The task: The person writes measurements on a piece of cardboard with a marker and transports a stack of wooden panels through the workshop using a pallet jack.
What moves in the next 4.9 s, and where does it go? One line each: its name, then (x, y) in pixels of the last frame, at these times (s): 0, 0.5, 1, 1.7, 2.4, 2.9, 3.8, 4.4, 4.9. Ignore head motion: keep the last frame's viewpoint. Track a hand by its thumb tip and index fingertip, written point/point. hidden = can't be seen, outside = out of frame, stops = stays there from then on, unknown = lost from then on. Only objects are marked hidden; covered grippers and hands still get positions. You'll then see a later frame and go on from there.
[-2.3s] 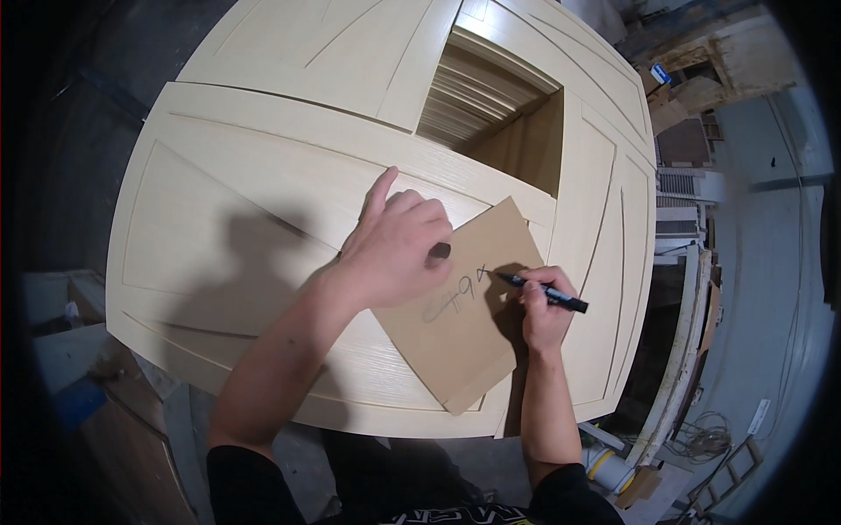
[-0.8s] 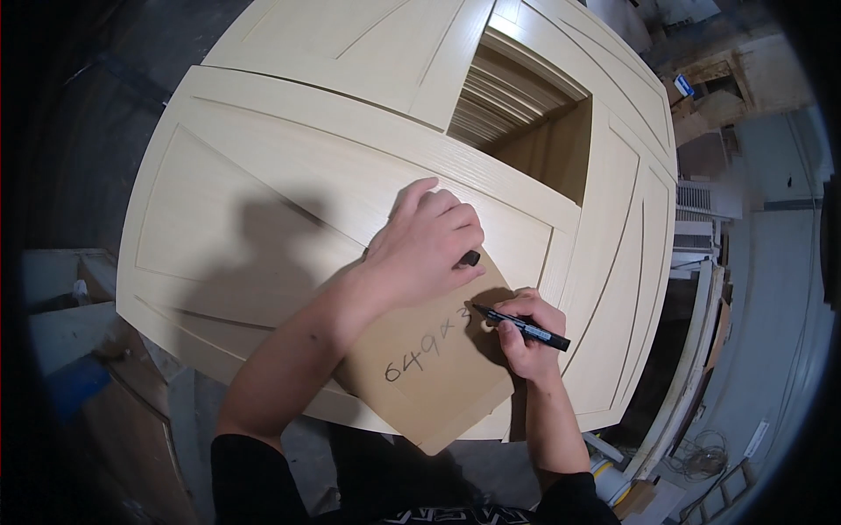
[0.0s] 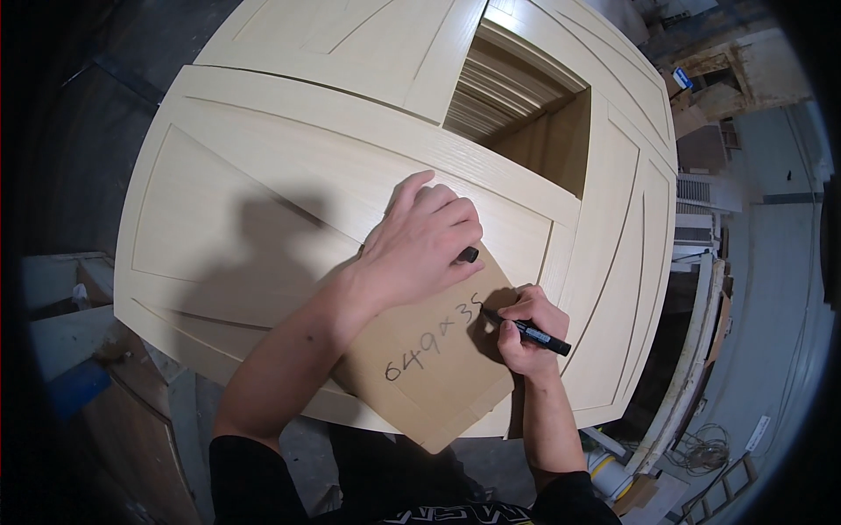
brown cardboard piece: (431, 349) (430, 347) (433, 348) (436, 345) (424, 382) outside outside outside outside
black marker pen: (528, 333) (532, 311) (532, 317) (548, 349) (527, 373) outside outside outside outside
black marker cap: (468, 255) (465, 254) (465, 255) (461, 250) hidden hidden outside outside hidden
left hand: (474, 262)/(465, 240) (471, 262)/(462, 240) (472, 263)/(464, 241) (472, 261)/(463, 242) (429, 183)/(422, 181) (497, 303)/(500, 272) outside outside outside
right hand: (500, 313)/(505, 309) (511, 300)/(514, 292) (507, 300)/(513, 296) (533, 351)/(542, 320) (492, 373)/(535, 358) outside outside outside outside

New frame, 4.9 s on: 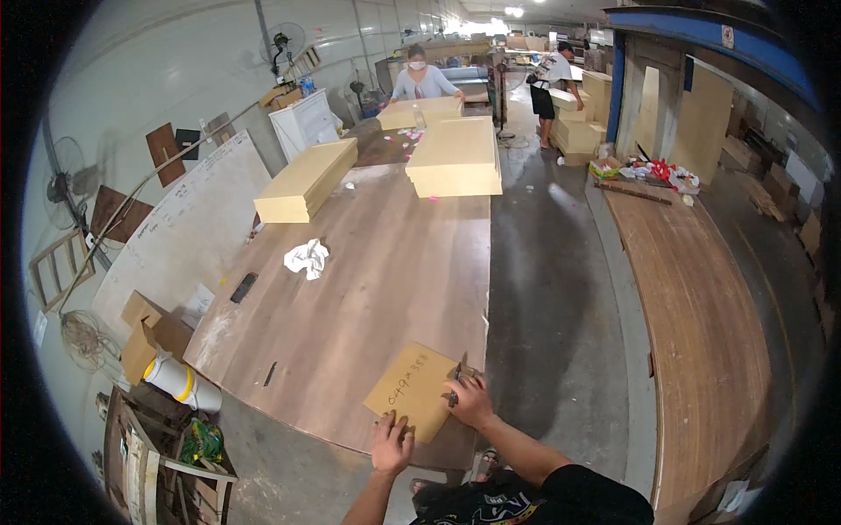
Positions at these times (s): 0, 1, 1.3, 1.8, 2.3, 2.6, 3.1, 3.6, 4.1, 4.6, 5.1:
brown cardboard piece: (418, 390) (404, 383) (402, 382) (404, 382) (405, 382) (404, 382) (405, 382) (405, 383) (393, 393) (385, 406) (385, 406)
black marker pen: (455, 383) (435, 380) (426, 395) (433, 398) (442, 399) (446, 390) (449, 386) (450, 379) (445, 367) (406, 470) (410, 506)
black marker cap: hidden hidden hidden hidden hidden hidden hidden hidden hidden (412, 494) outside
left hand: (412, 433)/(406, 419) (405, 424)/(401, 410) (405, 423)/(401, 410) (404, 424)/(400, 411) (404, 424)/(401, 412) (404, 424)/(401, 411) (404, 425)/(400, 412) (404, 424)/(400, 411) (395, 427)/(389, 416) (414, 492)/(410, 491) outside
right hand: (444, 396)/(450, 382) (421, 388)/(419, 383) (422, 391)/(420, 387) (424, 396)/(422, 391) (432, 402)/(429, 397) (433, 391)/(433, 387) (436, 389)/(435, 384) (441, 382)/(440, 377) (436, 365)/(433, 361) (392, 469)/(400, 476) (398, 510)/(411, 514)

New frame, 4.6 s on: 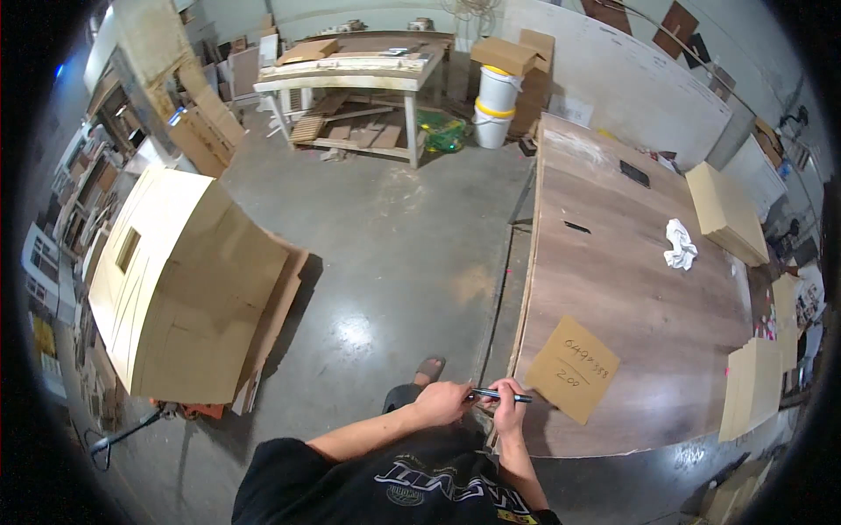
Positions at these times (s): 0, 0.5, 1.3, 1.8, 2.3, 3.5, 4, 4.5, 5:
brown cardboard piece: (573, 369) (573, 369) (573, 369) (573, 369) (512, 357) (140, 374) (119, 384) (99, 363) (106, 363)
black marker pen: (503, 395) (469, 410) (434, 413) (381, 382) (323, 355) (141, 412) (123, 403) (106, 385) (103, 379)
black marker cap: (468, 395) (427, 417) (408, 412) (369, 391) (319, 367) hidden hidden hidden hidden
left hand: (473, 398)/(471, 392) (425, 422)/(429, 413) (405, 416)/(414, 395) (380, 395)/(382, 388) (324, 361)/(328, 370) (135, 402)/(140, 392) (119, 393)/(124, 390) (104, 380)/(110, 377) (99, 376)/(109, 373)
right hand: (505, 381)/(495, 388) (465, 398)/(455, 408) (426, 399)/(420, 413) (438, 377)/(456, 369) (461, 382)/(475, 368) (152, 350)/(157, 355) (130, 360)/(136, 369) (112, 344)/(116, 353) (117, 350)/(124, 353)

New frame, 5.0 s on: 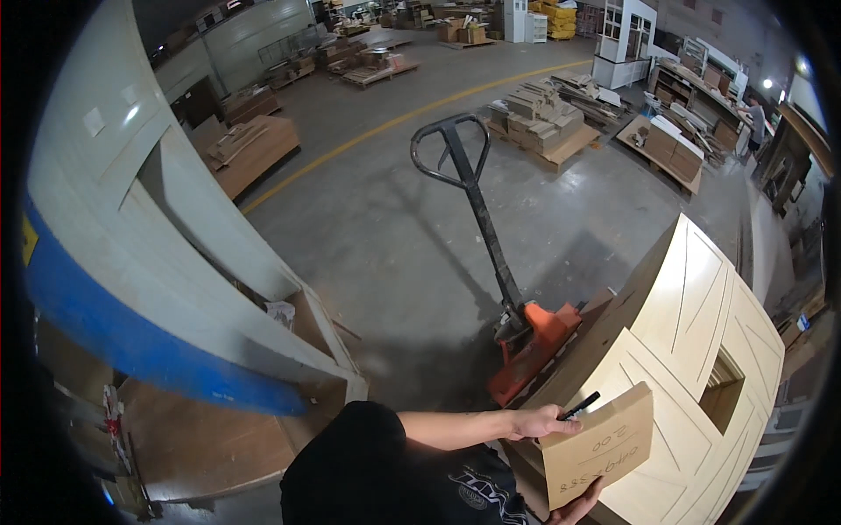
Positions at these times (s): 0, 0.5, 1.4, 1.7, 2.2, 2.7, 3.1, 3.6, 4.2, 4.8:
brown cardboard piece: (598, 446) (591, 498) (588, 452) (582, 453) (579, 463) (570, 468) (545, 504) (493, 487) (524, 475) (525, 478)
black marker pen: (577, 407) (542, 360) (558, 392) (561, 393) (571, 398) (568, 395) (575, 395) (582, 395) (582, 388) (563, 433)
cream grooved wooden panel: (650, 427) (650, 427) (639, 442) (636, 443) (643, 440) (638, 434) (638, 430) (632, 440) stops
left hand: (582, 425)/(579, 433) (555, 369)/(547, 373) (559, 403)/(557, 391) (557, 403)/(552, 392) (561, 406)/(553, 402) (566, 407)/(553, 404) (570, 407)/(558, 402) (574, 405)/(561, 402) (575, 398)/(566, 396) (573, 432)/(582, 439)
right hand: (603, 476)/(597, 459) (560, 514)/(571, 498) (561, 457)/(563, 449) (560, 450)/(560, 446) (555, 464)/(559, 456) (542, 475)/(550, 462) (510, 506)/(521, 496) (461, 486)/(472, 484) (507, 477)/(513, 473) (509, 510)/(509, 520)

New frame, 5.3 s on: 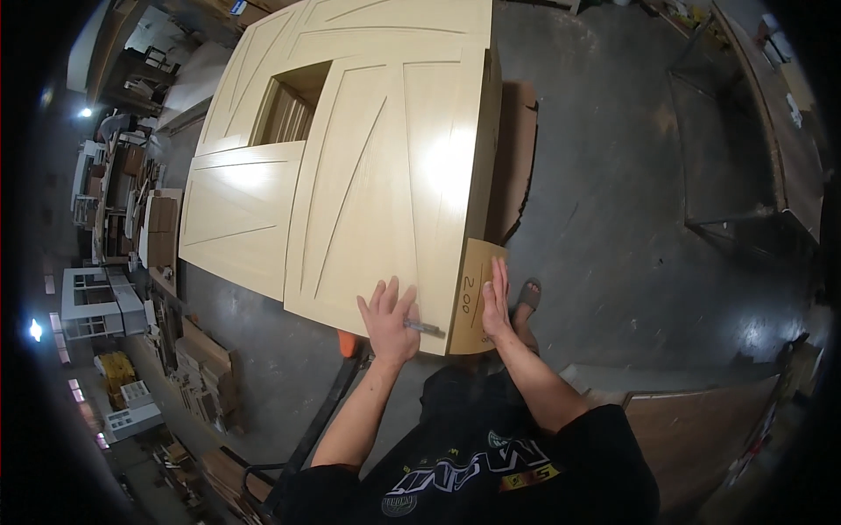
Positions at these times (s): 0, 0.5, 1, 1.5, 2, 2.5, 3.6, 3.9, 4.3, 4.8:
black marker pen: (422, 327) (423, 329) (425, 323) (372, 335) (430, 315) (693, 204) (713, 27) outside outside outside
left hand: (413, 307)/(413, 288) (411, 309)/(412, 289) (414, 305)/(413, 285) (379, 321)/(387, 312) (445, 293)/(441, 285) (677, 219)/(670, 186) (696, 20)/(693, 20) outside outside outside
right hand: (481, 284)/(494, 259) (499, 268)/(491, 252) (524, 254)/(504, 244) (596, 311)/(586, 316) (629, 257)/(624, 251) (694, 198)/(685, 194) (713, 22)/(710, 31) outside outside outside

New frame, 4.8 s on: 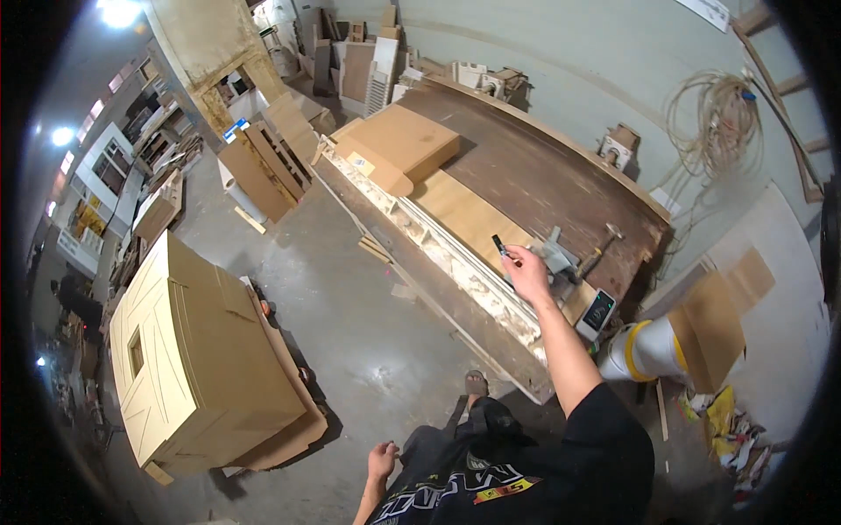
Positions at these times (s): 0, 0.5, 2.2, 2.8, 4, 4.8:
left hand: (392, 442)/(393, 440) (409, 464)/(414, 465) outside outside (147, 488)/(148, 488) (95, 418)/(94, 413)
right hand: (508, 259)/(510, 248) (480, 253)/(482, 253) outside outside (118, 456)/(120, 454) (94, 425)/(96, 423)

